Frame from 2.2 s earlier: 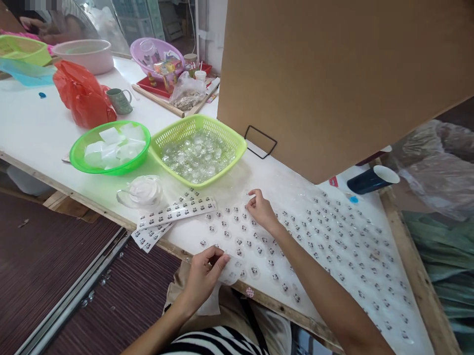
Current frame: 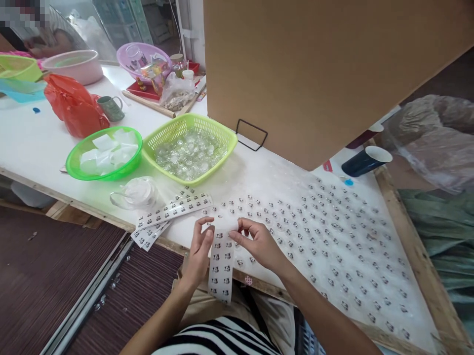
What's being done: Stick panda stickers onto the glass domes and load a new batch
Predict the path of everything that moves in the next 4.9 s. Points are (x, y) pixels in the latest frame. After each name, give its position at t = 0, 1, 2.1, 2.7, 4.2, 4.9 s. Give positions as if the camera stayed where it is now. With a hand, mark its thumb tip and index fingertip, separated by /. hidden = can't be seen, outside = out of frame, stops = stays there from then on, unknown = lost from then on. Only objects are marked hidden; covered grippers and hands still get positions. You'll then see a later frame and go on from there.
panda sticker strip: (221, 258) (221, 263) (230, 260) (228, 259) (235, 261) (235, 261)
left hand: (214, 232)/(213, 222) (220, 232)/(219, 240) (228, 241)/(226, 247) (227, 239)/(226, 246) (233, 242)/(231, 250) (233, 237)/(233, 242)
right hand: (229, 232)/(234, 240) (235, 230)/(235, 232) (262, 188)/(269, 180) (258, 191)/(258, 181) (272, 192)/(275, 189) (239, 238)/(240, 246)

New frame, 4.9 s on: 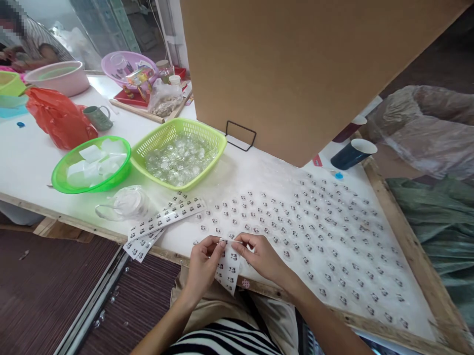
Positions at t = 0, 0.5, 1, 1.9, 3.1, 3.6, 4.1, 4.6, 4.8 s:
panda sticker strip: (229, 266) (228, 263) (227, 263) (227, 263) (222, 264) (223, 264) (220, 262) stops
left hand: (225, 242)/(226, 247) (226, 243)/(225, 254) (225, 243)/(224, 254) (224, 243)/(222, 256) (220, 244)/(217, 256) (221, 244)/(218, 256) (216, 240)/(214, 254) (219, 242)/(220, 247) (214, 240)/(215, 249)
right hand: (232, 243)/(234, 251) (235, 236)/(237, 222) (227, 238)/(231, 216) (257, 187)/(256, 176) (232, 184)/(231, 184) (236, 191)/(234, 192) (229, 196)/(229, 199) (222, 240)/(225, 248) (225, 238)/(226, 239)

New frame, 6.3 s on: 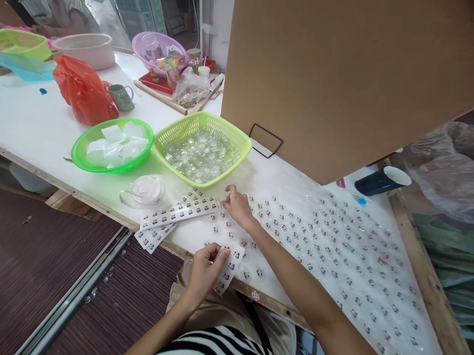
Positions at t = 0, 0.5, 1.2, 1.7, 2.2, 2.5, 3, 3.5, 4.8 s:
panda sticker strip: (228, 270) (226, 274) (226, 273) (222, 265) (228, 274) (237, 269) (239, 273) (226, 275) (224, 274)
left hand: (229, 249)/(222, 264) (228, 252)/(220, 266) (229, 249)/(222, 263) (222, 241)/(216, 257) (229, 247)/(227, 256) (234, 251)/(231, 261) (234, 254)/(230, 268) (223, 254)/(219, 269) (223, 252)/(219, 266)
right hand: (226, 201)/(224, 192) (232, 194)/(233, 194) (236, 200)/(234, 199) (227, 246)/(230, 241) (238, 248)/(238, 248) (257, 240)/(257, 244) (265, 227)/(275, 214) (247, 196)/(252, 187) (248, 205)/(247, 191)

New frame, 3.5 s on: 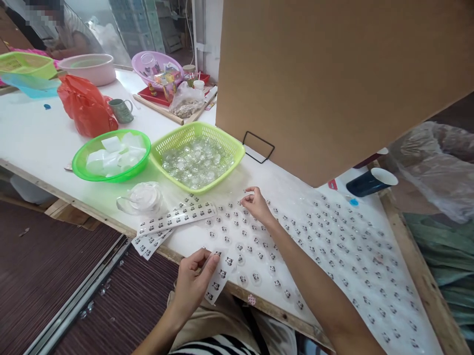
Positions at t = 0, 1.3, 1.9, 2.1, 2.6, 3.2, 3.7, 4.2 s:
panda sticker strip: (220, 277) (218, 277) (220, 276) (222, 277) (221, 277) (220, 276) (219, 276) (226, 263)
left hand: (217, 256)/(213, 272) (216, 255)/(213, 269) (218, 255)/(214, 270) (219, 256)/(215, 272) (219, 255)/(216, 269) (217, 254)/(213, 270) (216, 253)/(213, 268) (204, 243)/(201, 237)
right hand: (242, 201)/(246, 192) (243, 209)/(241, 195) (242, 209)/(245, 196) (241, 209)/(245, 197) (260, 197)/(262, 193) (234, 195)/(232, 196) (233, 196)/(233, 194) (232, 250)/(233, 254)

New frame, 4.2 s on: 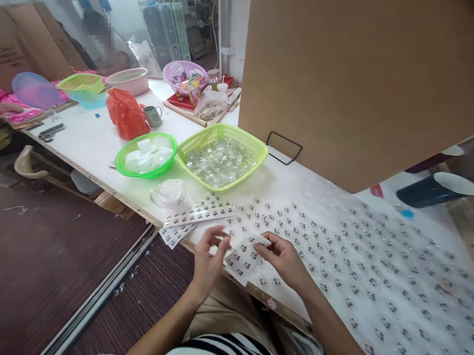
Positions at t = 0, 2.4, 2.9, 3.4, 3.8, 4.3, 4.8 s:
panda sticker strip: (245, 258) hidden hidden (261, 279) (261, 272) (278, 264) (279, 276)
lidded plastic drink cup in a clear bag: (170, 193) hidden hidden (182, 201) (157, 188) stops

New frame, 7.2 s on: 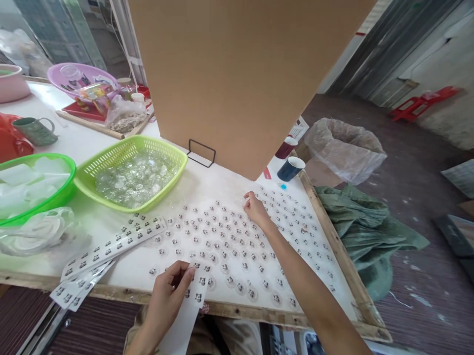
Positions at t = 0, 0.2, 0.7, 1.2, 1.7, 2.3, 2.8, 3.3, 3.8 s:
left hand: (195, 270)/(193, 281) (195, 269)/(193, 281) (191, 276)/(189, 289) (194, 275)/(192, 288) (193, 273)/(191, 286) (193, 272)/(189, 286) (194, 273)/(192, 286) (193, 260)/(190, 273) (197, 259)/(195, 265)
right hand: (247, 208)/(244, 199) (247, 207)/(244, 198) (248, 209)/(248, 198) (241, 200)/(241, 201) (240, 201)/(238, 202) (238, 204)/(238, 204) (239, 206)/(238, 208) (211, 246)/(210, 242) (207, 258)/(208, 259)

